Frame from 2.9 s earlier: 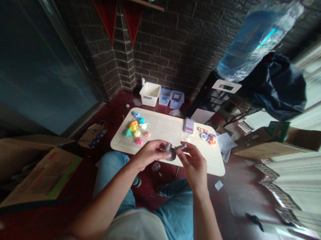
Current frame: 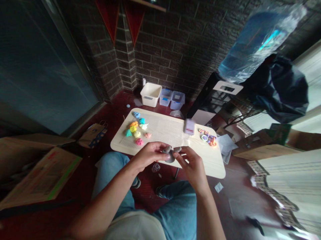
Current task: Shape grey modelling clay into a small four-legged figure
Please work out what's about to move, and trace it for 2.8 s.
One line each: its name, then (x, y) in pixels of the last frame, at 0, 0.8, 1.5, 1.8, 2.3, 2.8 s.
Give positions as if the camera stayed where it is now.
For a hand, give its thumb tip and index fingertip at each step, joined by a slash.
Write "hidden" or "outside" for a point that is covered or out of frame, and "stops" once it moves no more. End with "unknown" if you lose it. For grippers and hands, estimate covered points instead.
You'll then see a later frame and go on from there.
round grey clay body: (170, 157) (164, 136) (176, 140) (176, 141) (171, 138) (164, 137)
small tapered grey clay piece: (177, 149) (170, 137) (180, 137) (180, 138) (174, 134) (167, 134)
small tapered grey clay piece: (168, 149) (167, 135) (176, 135) (177, 136) (170, 134) (164, 134)
left hand: (171, 157)/(172, 149) (169, 134)/(168, 134) (178, 141)/(177, 141) (178, 142)/(178, 141) (172, 134)/(172, 135) (165, 132)/(164, 131)
right hand: (174, 153)/(173, 151) (187, 147)/(186, 148) (181, 135)/(181, 132) (181, 135)/(181, 134) (187, 138)/(187, 136) (180, 152)/(181, 151)

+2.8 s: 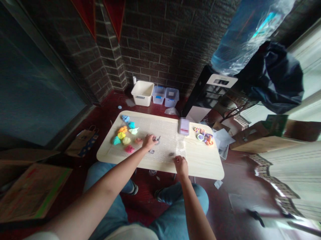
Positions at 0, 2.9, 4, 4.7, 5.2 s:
grey clay lump: (151, 151) (151, 151) (151, 151) (148, 165) (145, 164)
grey clay scrap: (174, 157) hidden (167, 158) stops
left hand: (157, 136)/(156, 135) (149, 157)/(169, 154) (133, 159)/(135, 157) (147, 161)/(148, 158) (145, 163)/(146, 158)
right hand: (174, 156)/(175, 155) (173, 160)/(179, 143) (146, 151)/(148, 149) (144, 167)/(145, 162) (141, 168)/(145, 168)

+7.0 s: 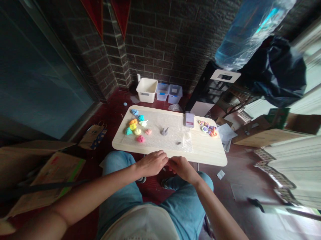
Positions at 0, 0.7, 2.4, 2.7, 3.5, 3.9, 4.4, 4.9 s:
small tapered grey clay piece: (167, 129) (167, 129) hidden (168, 130) (175, 129) (177, 131) (172, 131) (171, 130)
grey clay lump: (163, 152) (160, 146) hidden hidden hidden (158, 140) stops
left hand: (164, 163)/(165, 165) (161, 142)/(165, 146) (165, 130)/(163, 127) (166, 131)/(164, 128) (166, 131)/(164, 129) (166, 130)/(164, 128) (166, 129)/(164, 128) (162, 138)/(161, 135)
right hand: (167, 164)/(170, 169) (181, 139)/(181, 138) unknown

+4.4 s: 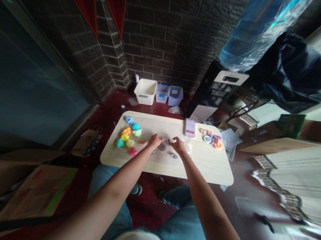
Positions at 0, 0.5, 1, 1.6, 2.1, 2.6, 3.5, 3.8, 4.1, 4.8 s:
round grey clay body: (162, 147) (162, 147) (163, 148) (163, 149) (161, 164) (157, 170) hidden hidden hidden (136, 178)
grey clay scrap: (174, 155) (174, 155) (166, 147) (169, 149) hidden hidden hidden hidden hidden hidden
left hand: (163, 140)/(161, 138) (157, 151)/(157, 147) (155, 154)/(154, 150) (156, 154)/(155, 150) (158, 148)/(167, 158) (162, 159)/(161, 167) (161, 169)/(172, 161) (169, 175)/(182, 170) (167, 186)/(169, 187) (137, 164)/(144, 166)
right hand: (170, 143)/(172, 141) (170, 153)/(171, 151) (161, 146)/(163, 144) (162, 148)/(164, 146) (161, 164)/(163, 162) (159, 177)/(163, 163) (167, 181)/(170, 159) (182, 167)/(188, 151) (176, 172)/(176, 160) (148, 153)/(150, 149)

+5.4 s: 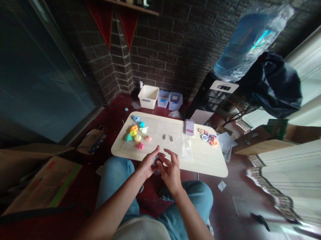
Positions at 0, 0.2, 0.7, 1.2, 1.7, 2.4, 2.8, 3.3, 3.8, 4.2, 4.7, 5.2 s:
round grey clay body: (156, 161) (155, 159) (167, 154) (192, 160) hidden hidden (181, 164) (175, 161) (168, 157) (164, 154) hidden hidden
left hand: (160, 146)/(162, 154) (159, 141)/(156, 156) (161, 142)/(174, 144) (167, 153)/(174, 156) (172, 151)/(180, 155) (167, 145)/(173, 150) (165, 144)/(174, 144) (169, 143)/(180, 148) (179, 150)/(177, 157) (167, 136)/(166, 150) (154, 139)/(163, 132) (161, 139)/(173, 133)
right hand: (160, 161)/(157, 157) (179, 156)/(173, 155) (168, 151)/(167, 147) (201, 144)/(192, 158) (174, 153)/(176, 143) (166, 156)/(161, 146) (198, 149)/(180, 165) (173, 153)/(164, 160) (180, 149)/(181, 140) (198, 146)/(187, 140) (153, 159)/(155, 136) (167, 157)/(175, 136)

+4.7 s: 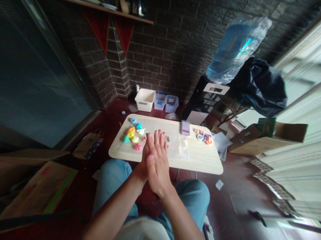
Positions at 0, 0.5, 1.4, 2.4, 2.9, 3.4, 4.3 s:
left hand: (151, 138)/(159, 131) (157, 137)/(168, 131) (161, 138)/(169, 140) (156, 137)/(165, 131) unknown
right hand: (150, 154)/(150, 133) (162, 152)/(169, 132) (167, 144)/(165, 132) (161, 139)/(168, 125) (156, 144)/(166, 122) (148, 147)/(156, 123) (146, 145)/(156, 124)

